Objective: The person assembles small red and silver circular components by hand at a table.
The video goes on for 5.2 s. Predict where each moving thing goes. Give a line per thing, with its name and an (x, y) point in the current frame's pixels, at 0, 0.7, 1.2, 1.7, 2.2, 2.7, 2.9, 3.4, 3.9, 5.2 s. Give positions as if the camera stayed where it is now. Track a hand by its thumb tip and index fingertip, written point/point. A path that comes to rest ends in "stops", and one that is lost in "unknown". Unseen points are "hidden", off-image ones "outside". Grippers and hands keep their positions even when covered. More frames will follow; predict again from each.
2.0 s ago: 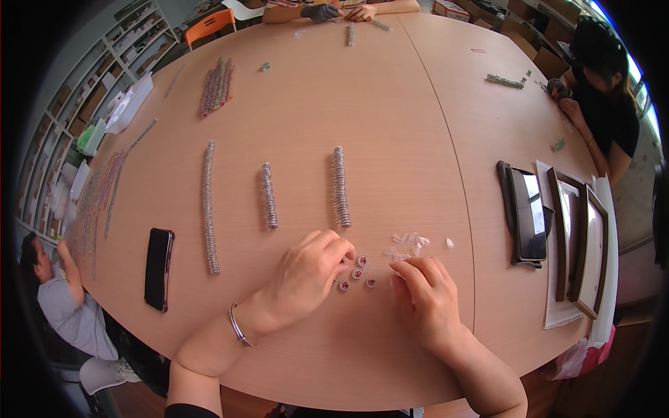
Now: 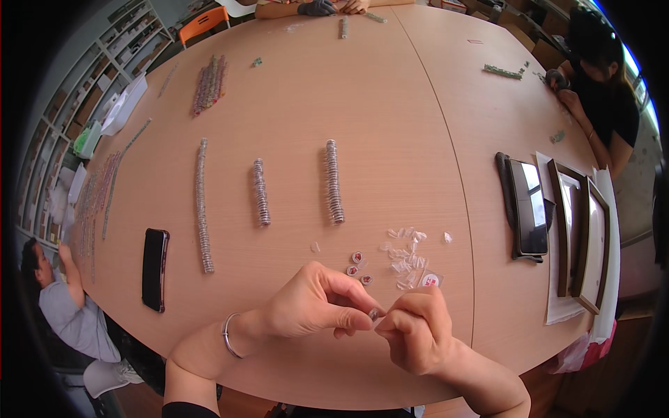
red and silver round component: (374, 313) (372, 316) (368, 307) (341, 226) hidden hidden hidden hidden hidden hidden
red and silver round component: (358, 257) (358, 257) (358, 257) (358, 257) (358, 257) (367, 263) (375, 280) (374, 290) (372, 300) (339, 227)
left hand: (371, 325)/(378, 316) (369, 328)/(371, 318) (361, 310)/(371, 309) (337, 232)/(334, 230) (353, 252)/(353, 246) (360, 267)/(366, 256) (368, 285)/(372, 273) (371, 296)/(373, 286) (366, 305)/(364, 289) (335, 230)/(329, 225)
right hand: (377, 318)/(381, 310) (382, 314)/(385, 306) (381, 323)/(381, 319) (396, 291)/(397, 289) (420, 262)/(418, 244) (401, 270)/(400, 261) (389, 287)/(386, 277) (383, 295)/(383, 282) (383, 305)/(384, 294) (397, 285)/(399, 281)

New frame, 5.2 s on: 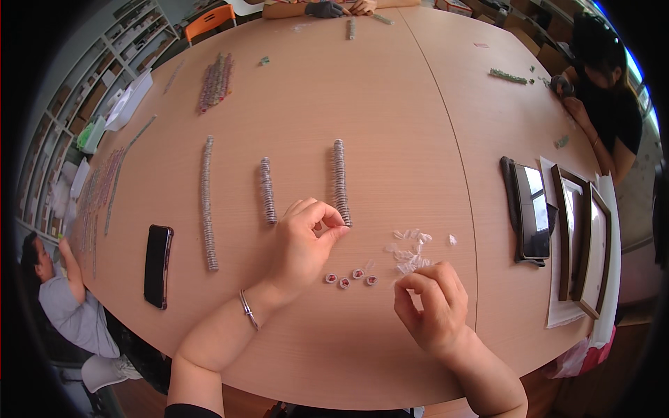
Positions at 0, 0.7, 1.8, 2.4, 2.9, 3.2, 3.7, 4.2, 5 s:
red and silver round component: (358, 274) (374, 272) (388, 285) (382, 291) (382, 293) (355, 238) (345, 229) hidden hidden
red and silver round component: (371, 280) (371, 280) (371, 280) (371, 280) (371, 280) (371, 280) (371, 280) (375, 279) (383, 291)
left hand: (342, 229)/(335, 225) (367, 279)/(372, 269) (378, 293)/(381, 281) (368, 290)/(381, 285) (374, 290)/(381, 284) (347, 241)/(349, 237) (345, 239)/(344, 233) (374, 285)/(374, 278) (379, 296)/(386, 283)
right hand: (403, 285)/(405, 281) (410, 269)/(417, 266) (394, 290)/(398, 285) (388, 301)/(387, 291) (388, 301)/(388, 296) (383, 307)/(382, 303) (412, 273)/(413, 267) (417, 271)/(415, 256) (391, 290)/(391, 283)

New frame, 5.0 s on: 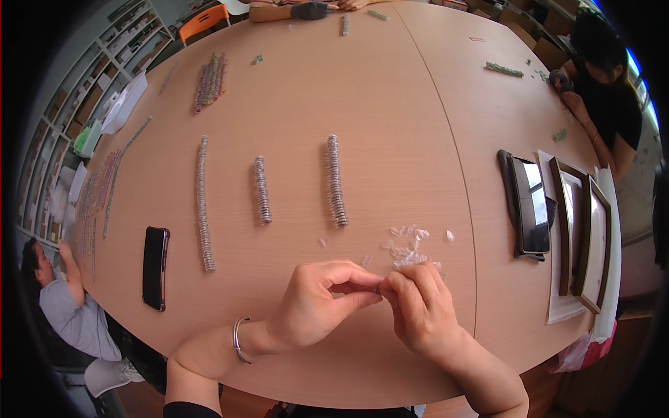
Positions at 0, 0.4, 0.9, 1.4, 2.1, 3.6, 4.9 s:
red and silver round component: (378, 289) (378, 295) (376, 305) (375, 306) (350, 239) hidden hidden
red and silver round component: (339, 281) (339, 281) (339, 281) (339, 281) (339, 281) (374, 294) (353, 248)
left hand: (375, 295)/(382, 281) (372, 302)/(379, 284) (373, 315)/(375, 298) (374, 322)/(369, 299) (346, 249)/(346, 238) (370, 299)/(374, 285) (344, 251)/(352, 237)
right hand: (387, 288)/(387, 281) (386, 296)/(390, 287) (385, 300)/(390, 294) (387, 306)/(388, 302) (380, 311)/(379, 308) (382, 295)/(387, 286) (382, 307)/(381, 300)

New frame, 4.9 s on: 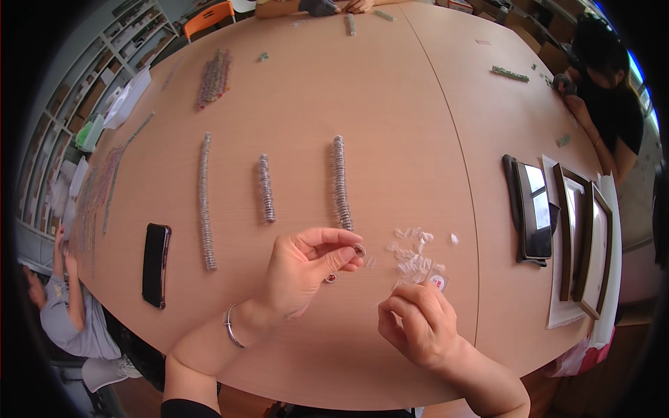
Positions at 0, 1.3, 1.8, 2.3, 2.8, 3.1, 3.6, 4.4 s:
red and silver round component: (330, 278) hidden (367, 277) (381, 294) (383, 303) (382, 306) stops
left hand: (349, 252)/(357, 238) (340, 280)/(337, 271) (364, 284)/(374, 266) (377, 296)/(384, 273) (381, 310)/(385, 289) (379, 313)/(381, 296) (373, 312)/(380, 302) (369, 308)/(370, 300)
right hand: (386, 308)/(385, 302) (415, 272)/(416, 262) (390, 289)/(393, 283) (384, 299)/(389, 292) (382, 305)/(387, 299) (383, 305)/(389, 301) (385, 309)/(392, 302) (387, 313)/(388, 310)

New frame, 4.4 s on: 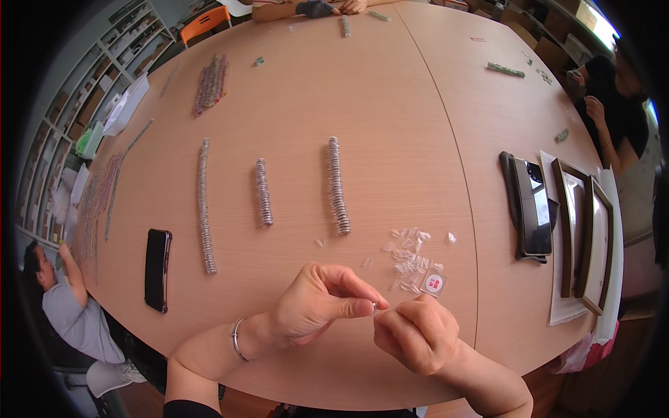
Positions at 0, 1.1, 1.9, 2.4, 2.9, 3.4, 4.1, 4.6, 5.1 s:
red and silver round component: (374, 306) (346, 235) hidden hidden hidden hidden hidden hidden hidden
red and silver round component: hidden hidden hidden hidden hidden hidden hidden (325, 281) (333, 293)
short stack of silver components: (263, 192) (263, 192) (263, 192) (263, 192) (264, 168) (286, 232) (283, 228) (280, 229) (281, 235)
left hand: (366, 309)/(367, 300) (342, 238)/(341, 233) (381, 246)/(387, 240) (424, 249)/(415, 173) (293, 184)/(280, 159) (295, 253)/(299, 230) (303, 273)/(310, 265) (300, 275)/(303, 267) (308, 316)/(323, 305)
right hand: (385, 313)/(385, 310) (395, 292)/(394, 289) (435, 252)/(428, 257) (473, 247)/(471, 209) (463, 250)/(466, 238) (439, 289)/(454, 271) (334, 276)/(332, 263) (333, 284)/(333, 275) (353, 297)/(354, 291)

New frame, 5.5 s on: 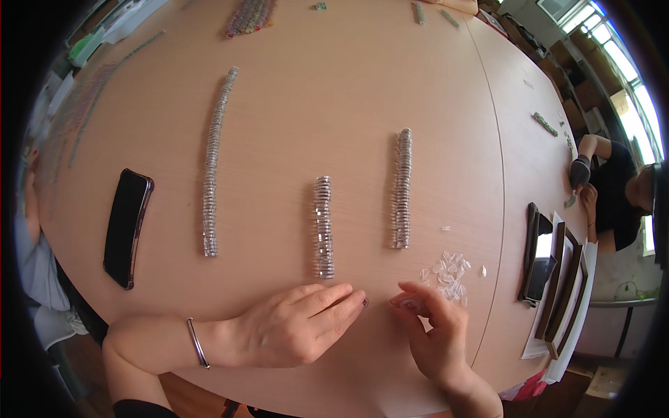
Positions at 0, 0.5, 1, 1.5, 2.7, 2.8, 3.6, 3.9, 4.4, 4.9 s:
red and silver round component: (365, 302) (367, 310) (368, 310) (369, 311) (371, 310) (369, 312) (370, 311) (371, 311) (379, 311) (390, 304)
clear plastic square with red label: (406, 304) (385, 309) (384, 320) (384, 322) hidden hidden hidden hidden (402, 320) (398, 314)
left hand: (335, 323)/(349, 307) (341, 337)/(354, 319) (340, 338)/(355, 318) (341, 345)/(355, 321) (341, 344)/(355, 325) (339, 347)/(352, 327) unknown
right hand: (404, 305)/(405, 283) (392, 312)/(389, 299) (381, 325)/(384, 313) (382, 325)/(381, 312) (382, 328)/(376, 321) (381, 329)/(376, 320) (386, 332)/(377, 316) (388, 333)/(378, 315) (397, 326)/(396, 313) (401, 322)/(402, 310)

